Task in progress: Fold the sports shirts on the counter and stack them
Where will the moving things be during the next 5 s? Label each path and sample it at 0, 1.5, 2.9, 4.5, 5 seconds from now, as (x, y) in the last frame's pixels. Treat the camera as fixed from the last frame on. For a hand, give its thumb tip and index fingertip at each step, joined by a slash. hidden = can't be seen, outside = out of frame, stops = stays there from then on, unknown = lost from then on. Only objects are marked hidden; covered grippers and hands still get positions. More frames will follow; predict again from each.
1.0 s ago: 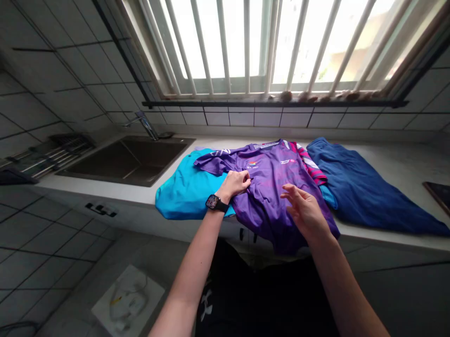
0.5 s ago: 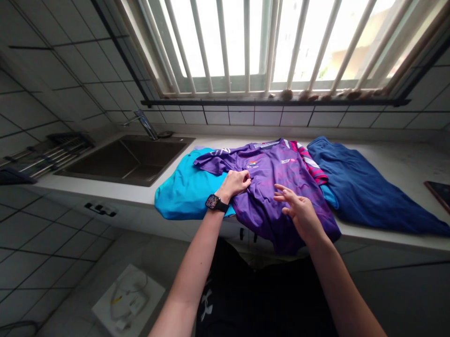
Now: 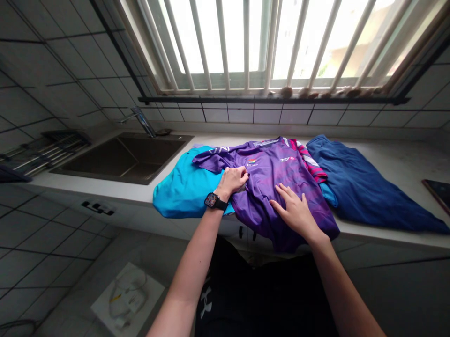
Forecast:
purple sports shirt with pink striped sleeve: (274, 189) (262, 189) (262, 190) (264, 195) (261, 193)
left hand: (246, 174)/(245, 177) (235, 170)/(237, 165) (233, 167)/(235, 171) (243, 165)/(244, 162) (240, 154)/(241, 144)
right hand: (271, 200)/(272, 188) (283, 161)/(288, 157) (278, 165)/(279, 160) (275, 174)/(276, 169) (272, 170)/(276, 162)

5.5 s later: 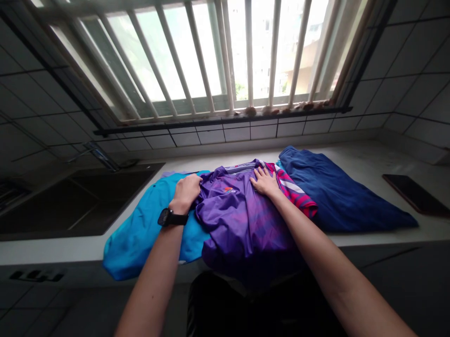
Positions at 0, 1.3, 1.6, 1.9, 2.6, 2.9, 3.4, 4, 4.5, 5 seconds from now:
purple sports shirt with pink striped sleeve: (243, 213) (247, 210) (243, 210) (242, 211) (243, 209) (244, 208) (246, 207) (252, 207) (253, 215) (253, 215)
left hand: (198, 184)/(203, 183) (204, 181)/(202, 179) (203, 191)/(205, 187) (192, 181)/(194, 180) (191, 178)/(196, 175) (215, 196)/(215, 193) (208, 191)/(212, 189) (231, 265)/(229, 262) (207, 273)/(201, 268) (178, 267)/(184, 263)
right hand: (250, 177)/(254, 169) (309, 167)/(305, 159) (250, 193)/(246, 185) (251, 186)/(250, 178) (247, 190)/(248, 181) (249, 194)/(247, 184) (248, 191)/(246, 182) (300, 258)/(298, 253) (320, 255)/(316, 257) (339, 237)/(332, 240)

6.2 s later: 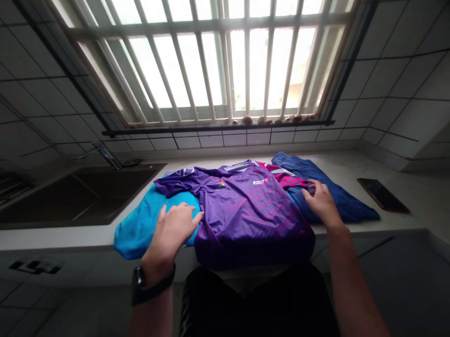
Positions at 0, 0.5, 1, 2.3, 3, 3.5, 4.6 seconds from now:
purple sports shirt with pink striped sleeve: (246, 208) (245, 206) (245, 207) (248, 208) (247, 208) (245, 209) (236, 209)
left hand: (202, 211)/(197, 213) (215, 188)/(216, 186) (216, 188)/(215, 186) (216, 189)/(217, 187) (216, 189)/(217, 187) (216, 189)/(217, 187) (169, 177)/(166, 177)
right hand: (301, 190)/(305, 182) (300, 166)/(303, 160) (296, 169)/(298, 162) (302, 168)/(304, 170) (295, 154)/(291, 157) (263, 168)/(257, 167) (248, 187)/(247, 179)

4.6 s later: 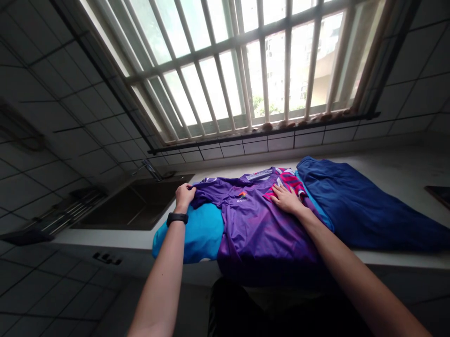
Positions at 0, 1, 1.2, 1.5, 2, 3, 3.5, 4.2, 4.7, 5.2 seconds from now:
left hand: (196, 187)/(193, 187) (243, 201)/(245, 204) (244, 196)/(244, 200) (258, 211)/(255, 206) (244, 187)/(241, 191) (241, 192)/(241, 192) (249, 197)/(248, 192) (244, 202)/(252, 201) (248, 206)/(252, 206) (257, 207)/(259, 200)
right hand: (271, 195)/(270, 187) (271, 197)/(266, 192) (270, 196)/(266, 192) (270, 195)/(264, 192) (272, 194)/(267, 192) (263, 183)/(260, 179) (261, 180)/(260, 178) (263, 199)/(258, 192) (265, 188)/(257, 189) (260, 200)/(256, 193)

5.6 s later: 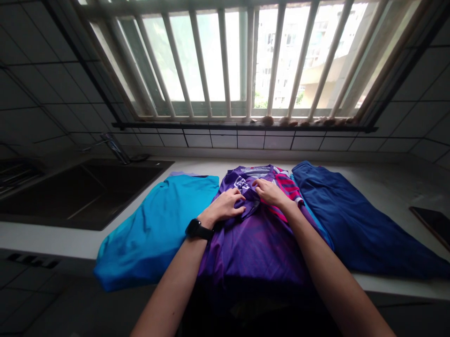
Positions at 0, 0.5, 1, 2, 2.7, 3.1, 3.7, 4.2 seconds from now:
purple sports shirt with pink striped sleeve: (255, 227) (255, 226) (255, 225) (252, 227) (251, 227) (252, 225) (256, 218) (257, 216)
left hand: (245, 208)/(246, 203) (246, 213)/(248, 206) (234, 187)/(228, 199) (229, 189)/(221, 195) (227, 177)/(225, 174) (216, 176)/(227, 167) (231, 160)/(236, 145) (228, 162)/(237, 154)
right hand: (255, 188)/(251, 188) (259, 195)/(253, 191) (272, 178)/(269, 175) unknown

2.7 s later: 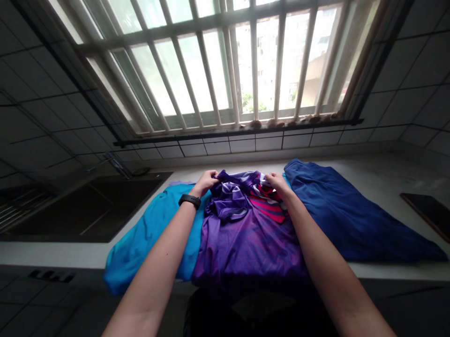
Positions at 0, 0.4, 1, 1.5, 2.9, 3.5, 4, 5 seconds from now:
purple sports shirt with pink striped sleeve: (247, 227) (248, 225) (252, 218) (252, 216) (257, 247) (253, 238) (250, 241) (259, 241)
left hand: (221, 181)/(218, 179) (210, 182)/(220, 172) (223, 165)/(227, 150) (221, 167)/(229, 159) (225, 269)/(232, 255) (238, 269)/(236, 247) (202, 246)/(194, 238) (231, 208)/(229, 204)
right hand: (264, 177)/(269, 180) (262, 178)/(258, 173) (261, 164)/(260, 167) (258, 158)/(257, 163) (324, 271)/(306, 251) (281, 235)/(272, 222) (281, 211)/(287, 205) (295, 241)/(287, 243)

